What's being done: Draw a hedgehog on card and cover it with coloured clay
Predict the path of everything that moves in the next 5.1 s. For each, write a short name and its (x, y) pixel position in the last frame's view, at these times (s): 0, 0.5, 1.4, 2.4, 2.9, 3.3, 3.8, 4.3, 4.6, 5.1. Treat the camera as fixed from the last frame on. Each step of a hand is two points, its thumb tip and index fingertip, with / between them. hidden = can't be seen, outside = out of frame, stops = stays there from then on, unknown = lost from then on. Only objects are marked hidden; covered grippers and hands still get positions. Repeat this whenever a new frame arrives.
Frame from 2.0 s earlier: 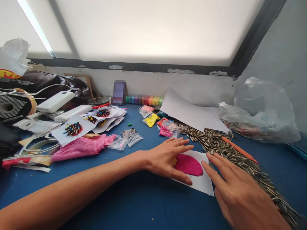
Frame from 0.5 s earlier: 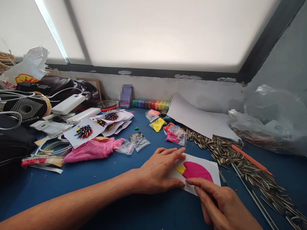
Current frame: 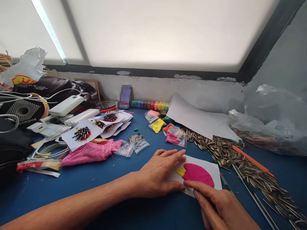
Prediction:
small bag of magenta clay: (175, 138) (175, 138) (175, 138) (175, 138) (177, 138) (184, 138) (202, 162) (196, 151) (191, 141) (185, 145)
small bag of red clay: (168, 129) (168, 129) (168, 129) (168, 129) (168, 129) (168, 129) (168, 129) (168, 129) (177, 134) (182, 132)
left hand: (184, 192)/(189, 155) (184, 192)/(189, 156) (185, 193)/(188, 155) (171, 137)/(174, 128) (172, 141)/(173, 132) (189, 134)/(184, 140) (192, 144)/(191, 144) (162, 133)/(161, 130) (172, 136)/(176, 130) (183, 127)/(184, 131)
right hand: (192, 188)/(180, 183) (203, 194)/(187, 178) (199, 188)/(194, 167) unknown

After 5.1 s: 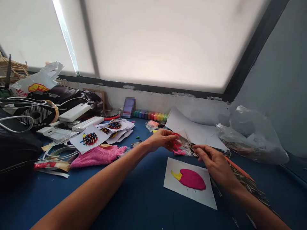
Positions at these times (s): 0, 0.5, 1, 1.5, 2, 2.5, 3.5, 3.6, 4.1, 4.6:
small bag of red clay: (179, 139) (195, 153) (183, 150) (176, 152) hidden hidden hidden hidden hidden hidden
small bag of blue clay: hidden (173, 140) (173, 135) (193, 158) (196, 154) (196, 156) (193, 156) (194, 156) (198, 152) (203, 151)
left hand: (179, 136)/(180, 140) (177, 136)/(179, 138) (169, 134)/(168, 138) (195, 148)/(191, 148) (201, 150)/(193, 151) (204, 155)/(194, 152) (205, 162)/(196, 159) (204, 160)/(195, 160) (198, 148)/(193, 141) (208, 157)/(203, 161)
right hand: (196, 147)/(191, 148) (203, 151)/(204, 163) (193, 148)/(192, 147) (196, 153)/(195, 159) (202, 156)/(198, 165) (199, 158)/(197, 167) (202, 157)/(199, 163) (203, 157)/(199, 163) (204, 156)/(204, 163) (203, 158)/(200, 165)

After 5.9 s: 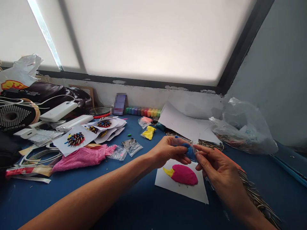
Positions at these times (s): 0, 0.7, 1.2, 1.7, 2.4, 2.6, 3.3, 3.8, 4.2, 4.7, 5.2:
small bag of blue clay: (187, 149) (184, 147) (185, 146) (185, 146) (167, 137) (165, 138) (156, 141) stops
left hand: (194, 149)/(192, 148) (195, 153)/(189, 149) (196, 153)/(188, 148) (199, 157)/(188, 151) (169, 142)/(170, 138) (168, 137)/(172, 125) (197, 151)/(196, 150) (198, 151)/(196, 147) (194, 140)/(191, 150) (198, 148)/(192, 152) (203, 150)/(204, 152)
right hand: (195, 153)/(192, 149) (192, 155)/(190, 156) (192, 155)/(191, 156) (192, 156)/(193, 161) (198, 148)/(198, 153) (198, 149)/(199, 152) (195, 153)/(194, 152) (198, 151)/(195, 148) (199, 151)/(196, 151) (200, 152)/(199, 152) (192, 156)/(192, 157)

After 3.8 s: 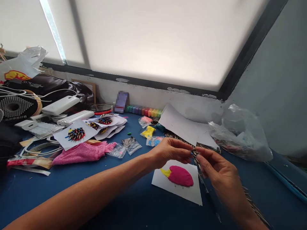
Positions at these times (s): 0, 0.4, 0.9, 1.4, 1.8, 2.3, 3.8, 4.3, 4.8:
small piece of blue clay: (194, 151) (195, 150) (197, 150) (194, 155) (195, 157) (194, 157) (193, 157) (185, 161) (178, 165)
left hand: (195, 154)/(193, 150) (192, 143)/(189, 152) (195, 151)/(190, 154) (201, 153)/(201, 156) (200, 156)/(193, 164) (198, 156)/(191, 160) (201, 157)/(191, 164) (183, 142)/(180, 146) (173, 137)/(170, 142)
right hand: (195, 154)/(193, 151) (196, 154)/(193, 154) (198, 155)/(196, 155) (190, 159)/(189, 160) (193, 159)/(190, 158) (194, 157)/(189, 156) (194, 160)/(190, 162) (206, 151)/(203, 150) (177, 163)/(177, 170)

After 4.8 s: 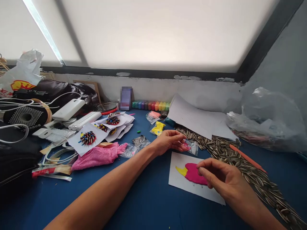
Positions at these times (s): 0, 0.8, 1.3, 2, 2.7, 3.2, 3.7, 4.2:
small piece of blue clay: (198, 168) (190, 166) (180, 165) (176, 164) hidden hidden (176, 167) (176, 167)
left hand: (187, 135)/(184, 139) (183, 146)/(181, 148) (183, 146)/(181, 147) (182, 149)/(182, 149) (182, 148)/(182, 148) (182, 148)/(182, 149) (184, 147)/(181, 148) (185, 143)/(185, 144)
right hand: (196, 167)/(196, 172) (189, 164)/(188, 169) (183, 163)/(181, 170) (180, 163)/(176, 168) (185, 171)/(174, 169) (186, 171)/(175, 168) (191, 171)/(177, 163) (207, 161)/(198, 155)

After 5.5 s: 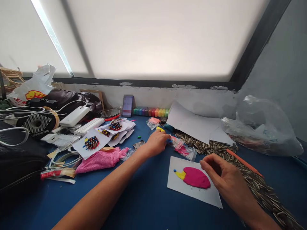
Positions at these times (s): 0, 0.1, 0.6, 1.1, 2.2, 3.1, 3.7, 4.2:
small bag of blue clay: (169, 140) (170, 138) (182, 146) (181, 137) (169, 134) (175, 135) (169, 139) (169, 139)
left hand: (164, 142)/(170, 140) (165, 137)/(169, 136) (180, 147)/(182, 146) (178, 147)/(183, 144) (181, 150)/(182, 143) (175, 144)/(176, 147) (150, 149)/(155, 152) (148, 149)/(153, 152)
right hand: (200, 160)/(203, 170) (200, 161)/(202, 166) (198, 161)/(202, 174) (204, 161)/(204, 165) (195, 147)/(193, 149) (187, 152)/(182, 151) (183, 157)/(183, 158) unknown

